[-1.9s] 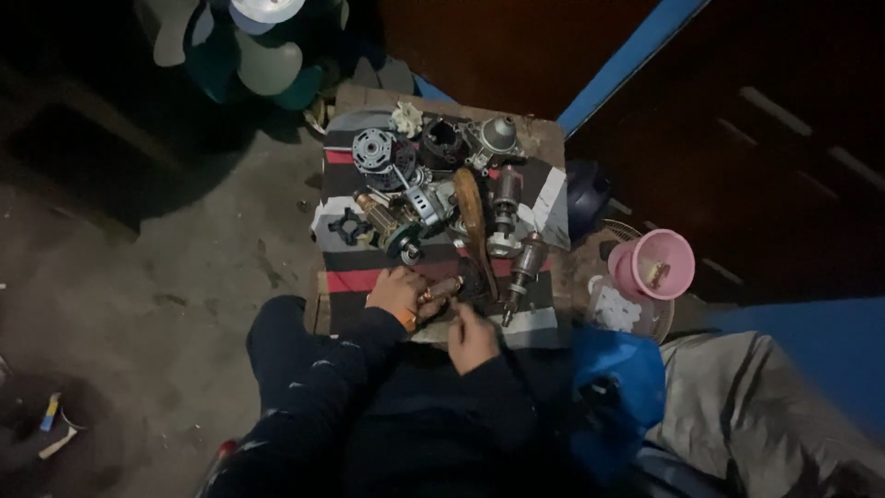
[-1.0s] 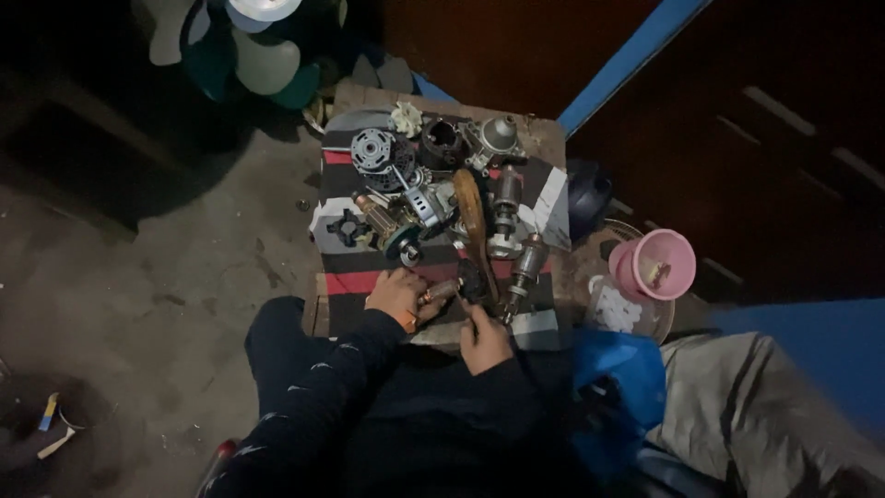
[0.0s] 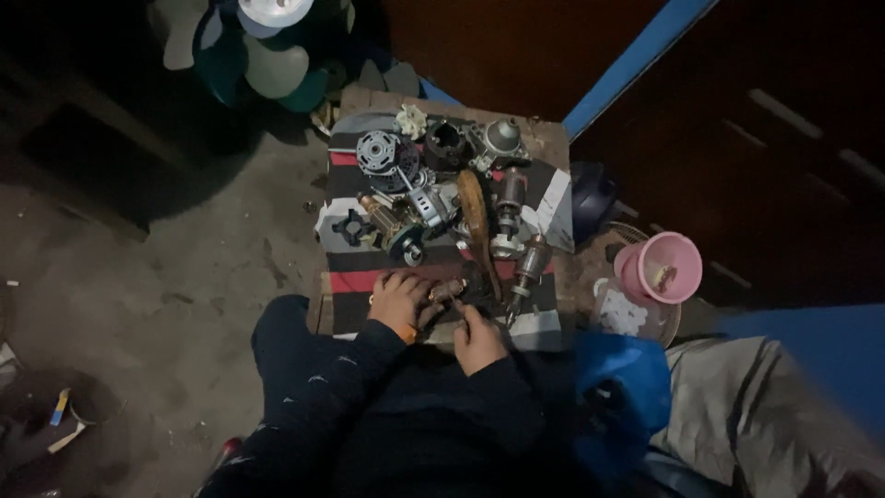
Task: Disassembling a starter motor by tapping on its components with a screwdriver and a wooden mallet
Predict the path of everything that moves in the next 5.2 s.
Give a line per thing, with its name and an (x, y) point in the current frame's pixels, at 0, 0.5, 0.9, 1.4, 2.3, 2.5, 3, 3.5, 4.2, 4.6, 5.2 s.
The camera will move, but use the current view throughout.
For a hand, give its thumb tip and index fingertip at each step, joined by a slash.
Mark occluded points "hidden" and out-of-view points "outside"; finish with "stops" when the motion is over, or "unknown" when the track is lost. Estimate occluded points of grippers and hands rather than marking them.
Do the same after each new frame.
thin metal screwdriver-like tool: (458, 304) (448, 311) (446, 302) (447, 304) (447, 306) (447, 300) (447, 305) (449, 299) (441, 290) (453, 288) (461, 289)
right hand: (460, 328)/(463, 309) (452, 339)/(450, 323) (457, 330)/(454, 314) (452, 334)/(458, 312) (452, 335)/(452, 312) (446, 324)/(450, 303) (454, 328)/(453, 313) (452, 319)/(450, 305) (443, 317)/(443, 303) (452, 310)/(456, 290) (465, 314)/(464, 305)

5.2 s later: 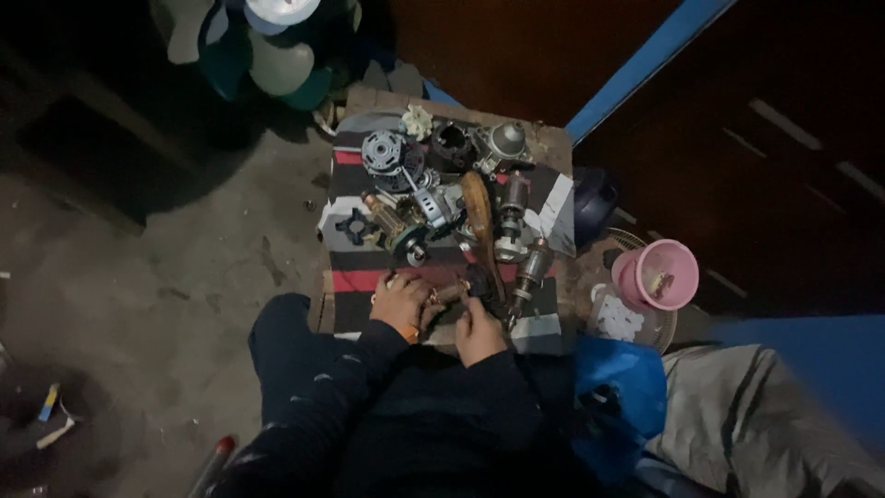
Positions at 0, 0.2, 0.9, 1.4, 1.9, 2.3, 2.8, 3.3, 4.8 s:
thin metal screwdriver-like tool: (463, 292) (463, 303) (466, 305) (467, 299) (464, 297) (467, 302) (453, 302) (451, 312) (452, 299)
right hand: (467, 316)/(466, 308) (465, 324)/(463, 312) (471, 331)/(469, 316) (470, 324)/(467, 306) (471, 321)/(466, 307) (476, 327)/(471, 314) (459, 327)/(458, 315) (458, 342)/(455, 322) (457, 320)/(458, 319)

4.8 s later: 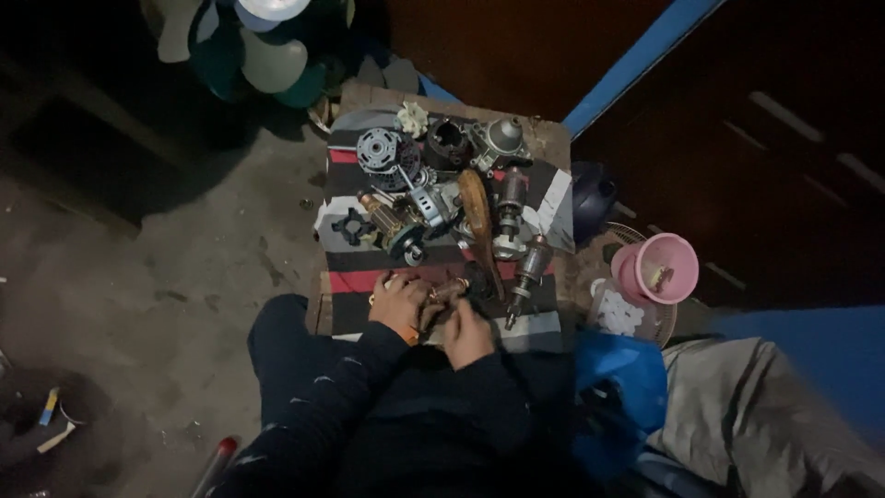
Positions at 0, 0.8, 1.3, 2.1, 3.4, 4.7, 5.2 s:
wooden-handled brush used as a mallet: (478, 227) (478, 227) (478, 227) (478, 227) (478, 227) (492, 242) (467, 299)
thin metal screwdriver-like tool: (451, 296) (453, 309) (450, 303) (448, 309) (505, 321) hidden hidden
right hand: (455, 318)/(457, 316) (456, 333)/(454, 317) (454, 335)/(451, 318) (453, 333)/(451, 320) (495, 328)/(500, 307) (503, 292)/(503, 285) (489, 336)/(489, 350)

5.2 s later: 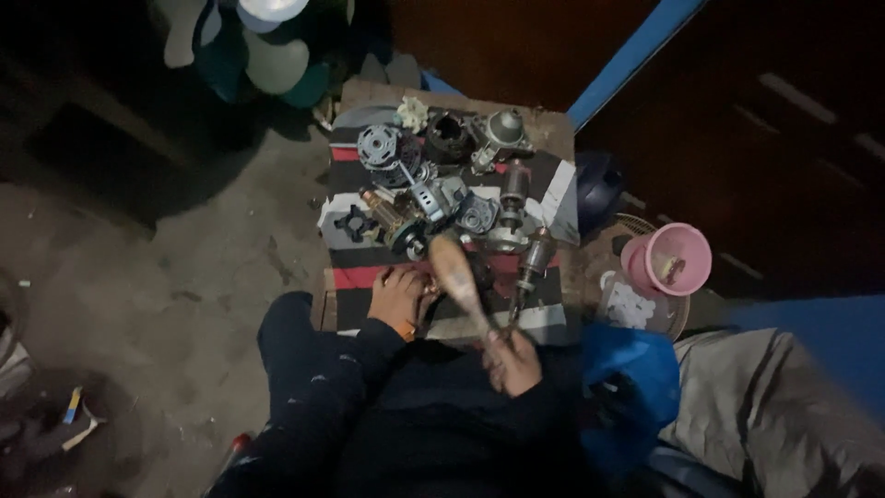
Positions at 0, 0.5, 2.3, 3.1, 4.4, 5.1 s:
wooden-handled brush used as a mallet: (469, 296) (478, 292) (503, 236) (508, 226) (483, 229) (483, 229)
thin metal screwdriver-like tool: hidden hidden hidden hidden (489, 287) (471, 303)
left hand: (438, 294)/(425, 281) (439, 296)/(427, 283) (441, 298)/(423, 280) (440, 300)/(427, 281) (445, 304)/(433, 281) (448, 304)/(443, 276)
right hand: (491, 332)/(492, 346) (503, 323)/(503, 334) (522, 275)/(528, 296) (502, 271)/(520, 254) (493, 300)/(491, 286) (474, 312)/(470, 303)

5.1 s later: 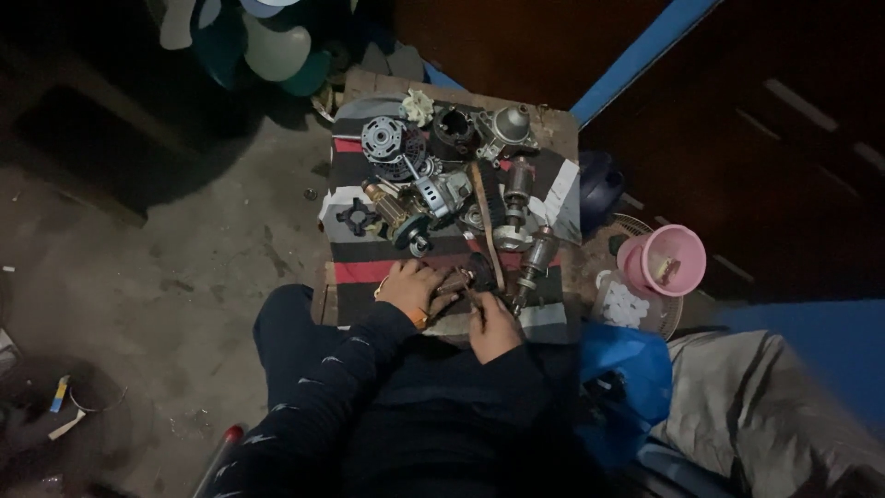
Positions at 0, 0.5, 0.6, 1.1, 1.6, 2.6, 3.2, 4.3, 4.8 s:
thin metal screwdriver-like tool: (473, 299) (466, 280) (474, 296) (464, 277) (470, 289) (465, 277) (469, 288) stops
left hand: (449, 299)/(445, 271) (448, 299)/(434, 286) (449, 300)/(435, 286) (447, 300)/(436, 287) (449, 298)/(433, 290) stops

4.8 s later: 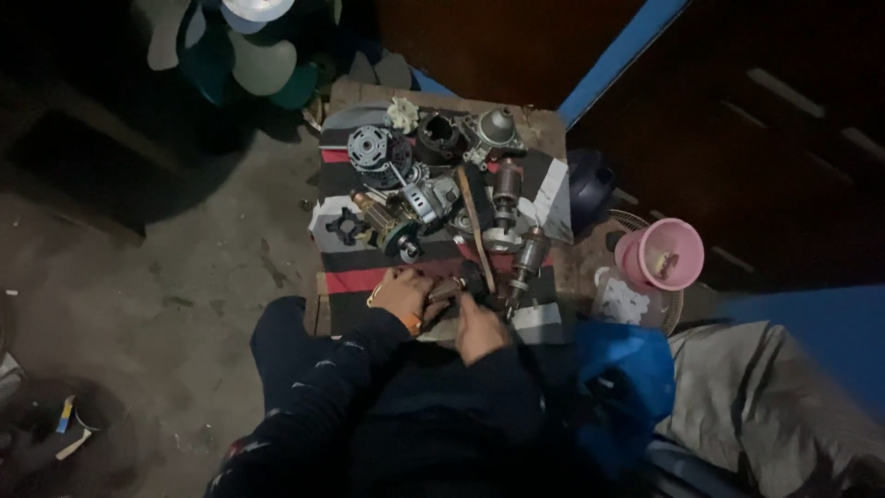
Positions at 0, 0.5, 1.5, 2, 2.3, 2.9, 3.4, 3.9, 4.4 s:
thin metal screwdriver-like tool: (459, 290) (457, 287) (455, 285) (454, 309) (454, 309) (457, 290) stops

